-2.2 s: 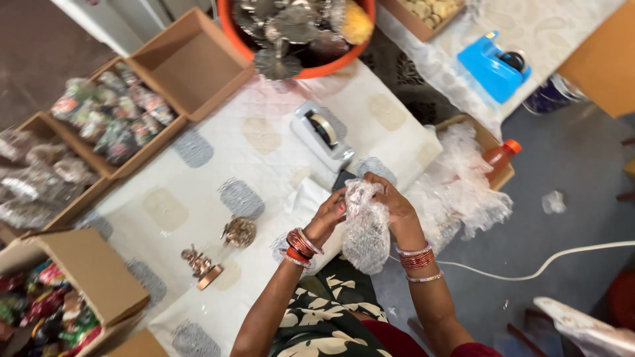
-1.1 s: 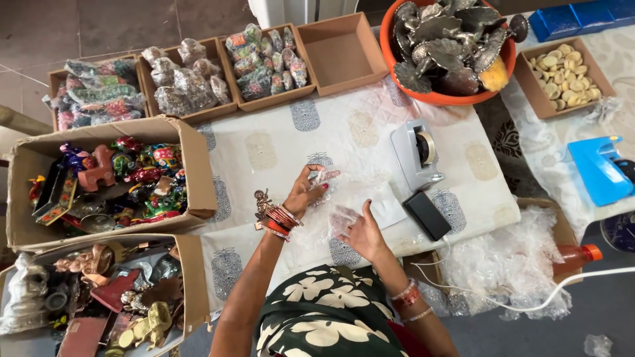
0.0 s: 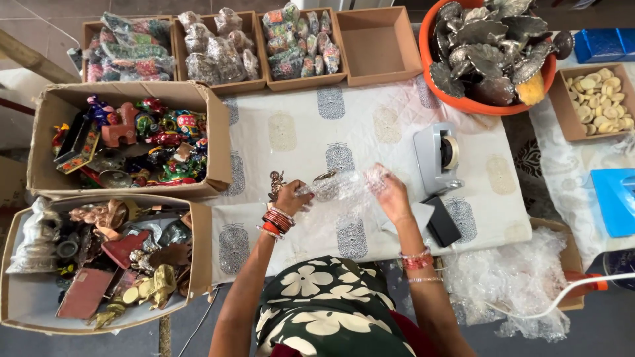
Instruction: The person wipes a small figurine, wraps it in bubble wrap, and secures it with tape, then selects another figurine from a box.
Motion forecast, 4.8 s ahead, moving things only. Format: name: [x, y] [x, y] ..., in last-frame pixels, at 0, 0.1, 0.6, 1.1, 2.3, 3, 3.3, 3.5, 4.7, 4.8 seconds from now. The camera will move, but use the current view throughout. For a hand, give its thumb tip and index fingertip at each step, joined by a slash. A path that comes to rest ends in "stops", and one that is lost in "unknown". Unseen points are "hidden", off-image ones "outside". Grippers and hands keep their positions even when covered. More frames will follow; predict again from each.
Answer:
clear bubble wrap sheet: [340, 196] [342, 204] [344, 214] [365, 233] [343, 211] [338, 217] [404, 227] [437, 234] [591, 265] [591, 265]
white wiping cloth: [421, 216] [421, 216] [401, 202] [352, 215] [393, 191] [367, 240] [452, 242] [451, 265] [487, 259] [486, 259]
left hand: [313, 196]/[309, 192] [313, 195]/[308, 192] [325, 201]/[321, 196] [331, 204]/[333, 190] [297, 201]/[294, 197] [321, 190]/[318, 185] [363, 215]/[362, 209] [381, 223]/[380, 219] [475, 245]/[470, 242] [477, 249]/[471, 243]
right hand: [392, 177]/[376, 162] [381, 197]/[395, 180] [409, 214]/[413, 207] [374, 184]/[353, 202] [375, 185]/[377, 183] [349, 225]/[344, 223] [462, 227]/[457, 229] [468, 250]/[456, 248] [486, 249]/[488, 245] [488, 254]/[489, 249]

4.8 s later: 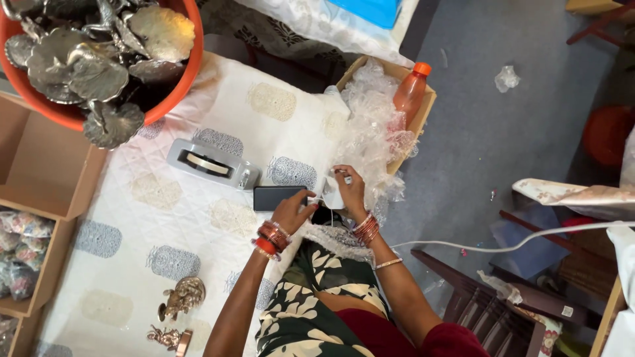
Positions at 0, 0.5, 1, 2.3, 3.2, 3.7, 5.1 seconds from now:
clear bubble wrap sheet: [335, 241] [335, 241] [335, 241] [335, 241] [335, 241] [336, 244] [297, 298]
white wiping cloth: [333, 195] [349, 219] [313, 220] [277, 230] [304, 216] [304, 200] [239, 198]
left hand: [317, 206]/[313, 197] [345, 221]/[336, 204] [314, 231]/[299, 239] [283, 238]/[279, 248] [313, 224]/[301, 203] [305, 178]/[307, 173] [213, 196]/[203, 181]
right hand: [337, 174]/[335, 167] [355, 202]/[356, 187] [350, 173]/[367, 158] [399, 174]/[405, 168] [372, 124]/[367, 114] [355, 124]/[330, 121] [270, 253]/[235, 199]

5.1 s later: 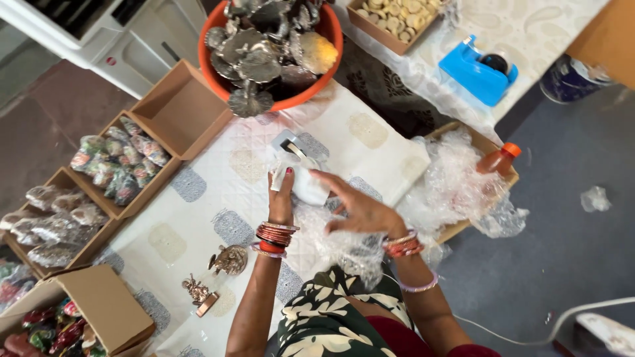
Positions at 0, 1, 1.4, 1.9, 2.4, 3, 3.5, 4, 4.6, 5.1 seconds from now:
clear bubble wrap sheet: [342, 248] [413, 225] hidden hidden hidden hidden hidden hidden hidden hidden
clear bubble wrap sheet: hidden hidden [410, 223] [324, 237] [308, 239] [304, 236] [304, 235] [284, 228] [301, 222] [297, 229]
white wiping cloth: [306, 185] [263, 223] [272, 248] [279, 245] [270, 250] [270, 240] [274, 232] [267, 224] [320, 211] [312, 207]
black power bank with white cable: [345, 200] [345, 200] [345, 200] [345, 200] [330, 206] [330, 202] [334, 201] [336, 203] [338, 199] [348, 202]
left hand: [289, 173]/[284, 162] [250, 216]/[246, 208] [270, 228]/[271, 222] [280, 227]/[281, 222] [263, 239]/[262, 238] [294, 248]/[268, 227] [245, 233]/[259, 235] [248, 227]/[252, 220] [309, 211]/[305, 204] [282, 206]/[279, 210]
right hand: [321, 227]/[312, 173] [433, 191]/[458, 184] [421, 198]/[425, 194] [360, 186]/[358, 171] [329, 208]/[337, 172] [334, 220]/[336, 185] [338, 217]/[341, 185] [339, 219]/[341, 187] [340, 216]/[341, 183] [338, 215]/[332, 187]

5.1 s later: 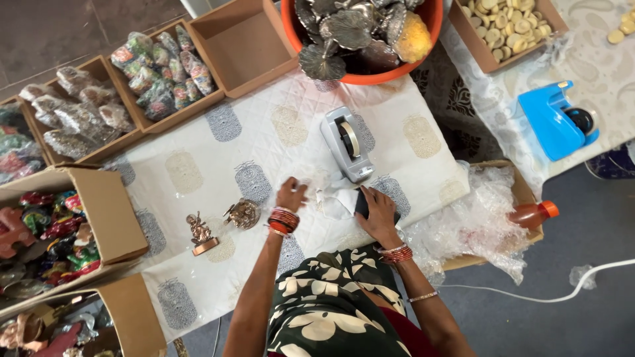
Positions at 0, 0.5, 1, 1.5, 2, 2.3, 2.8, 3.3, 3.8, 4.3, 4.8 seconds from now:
clear bubble wrap sheet: [313, 213] [283, 252] [239, 261] [226, 257] [241, 246] [239, 237] [237, 227] [243, 219] [240, 218] [230, 236] [228, 248]
black power bank with white cable: [372, 206] [361, 220] stops
left hand: [306, 186]/[302, 188] [274, 187]/[265, 191] [233, 205]/[216, 193] [213, 223]/[202, 205] [209, 229]/[206, 209] [212, 233]/[184, 203] [216, 230]/[176, 198] [224, 229]/[184, 192] [223, 212]/[185, 189] [221, 211]/[186, 190] [196, 217]/[157, 202]
right hand: [357, 216]/[364, 187] [272, 244]/[288, 176] [242, 302]/[266, 231] [245, 257]/[248, 235] [267, 202]/[264, 206] [250, 193]/[250, 191] [248, 178]/[246, 179] [255, 172]/[253, 171] [246, 159]/[247, 155] [216, 230]/[212, 207] [223, 239]/[215, 210]

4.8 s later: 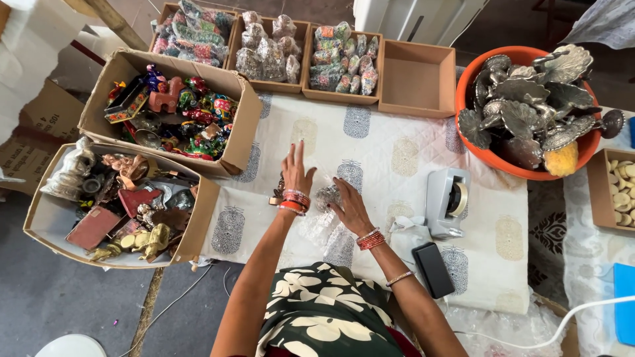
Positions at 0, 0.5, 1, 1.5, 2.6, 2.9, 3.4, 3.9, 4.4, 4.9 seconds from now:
clear bubble wrap sheet: [325, 213] [328, 206] [334, 214] [337, 209] [337, 240] [335, 214] [335, 205] [337, 206] [340, 205] [341, 203]
round-based bronze figurine: [327, 198] [330, 201] [334, 198] [337, 195] [360, 229] [348, 212] [351, 225] [348, 211] [351, 212] [354, 205]
left hand: [318, 173]/[305, 142] [330, 214]/[327, 190] [333, 206]/[328, 186] [333, 202]/[330, 183] [348, 221]/[365, 204] [339, 208]/[359, 195] [349, 197]/[360, 188] [338, 220]/[341, 218] [311, 211]/[312, 207] [334, 204]/[313, 180]
right hand: [327, 203]/[336, 177] [328, 208]/[332, 181] [335, 208]/[333, 186] [335, 208]/[341, 175] [377, 211]/[358, 206] [368, 231]/[375, 225] [364, 220]/[356, 219] [355, 209]/[365, 197] [356, 214]/[368, 196] [361, 191]/[360, 185]

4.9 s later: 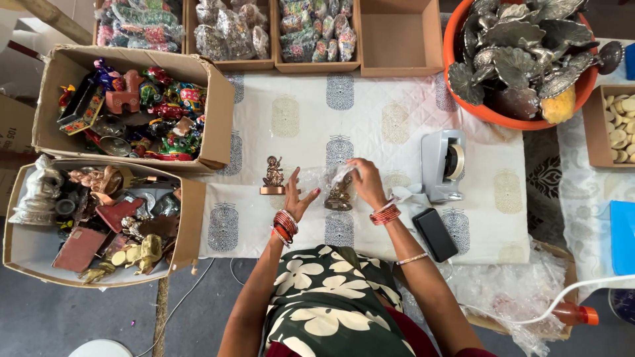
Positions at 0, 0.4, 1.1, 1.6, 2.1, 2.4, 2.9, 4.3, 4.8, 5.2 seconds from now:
left hand: [320, 190]/[295, 166] [337, 211]/[327, 182] [330, 199]/[331, 196] [335, 199]/[335, 179] [325, 204]/[332, 200] [325, 211]/[332, 206] [335, 203]/[340, 201] [341, 201]/[343, 198] stops
right hand: [347, 170]/[345, 165] [368, 180]/[364, 171] [349, 199]/[352, 192] [347, 201]/[344, 192] [344, 211]/[345, 204] [343, 215]/[342, 211] [354, 215]/[349, 211] [354, 225]/[361, 208] [346, 218]/[346, 204] [344, 217]/[340, 201]

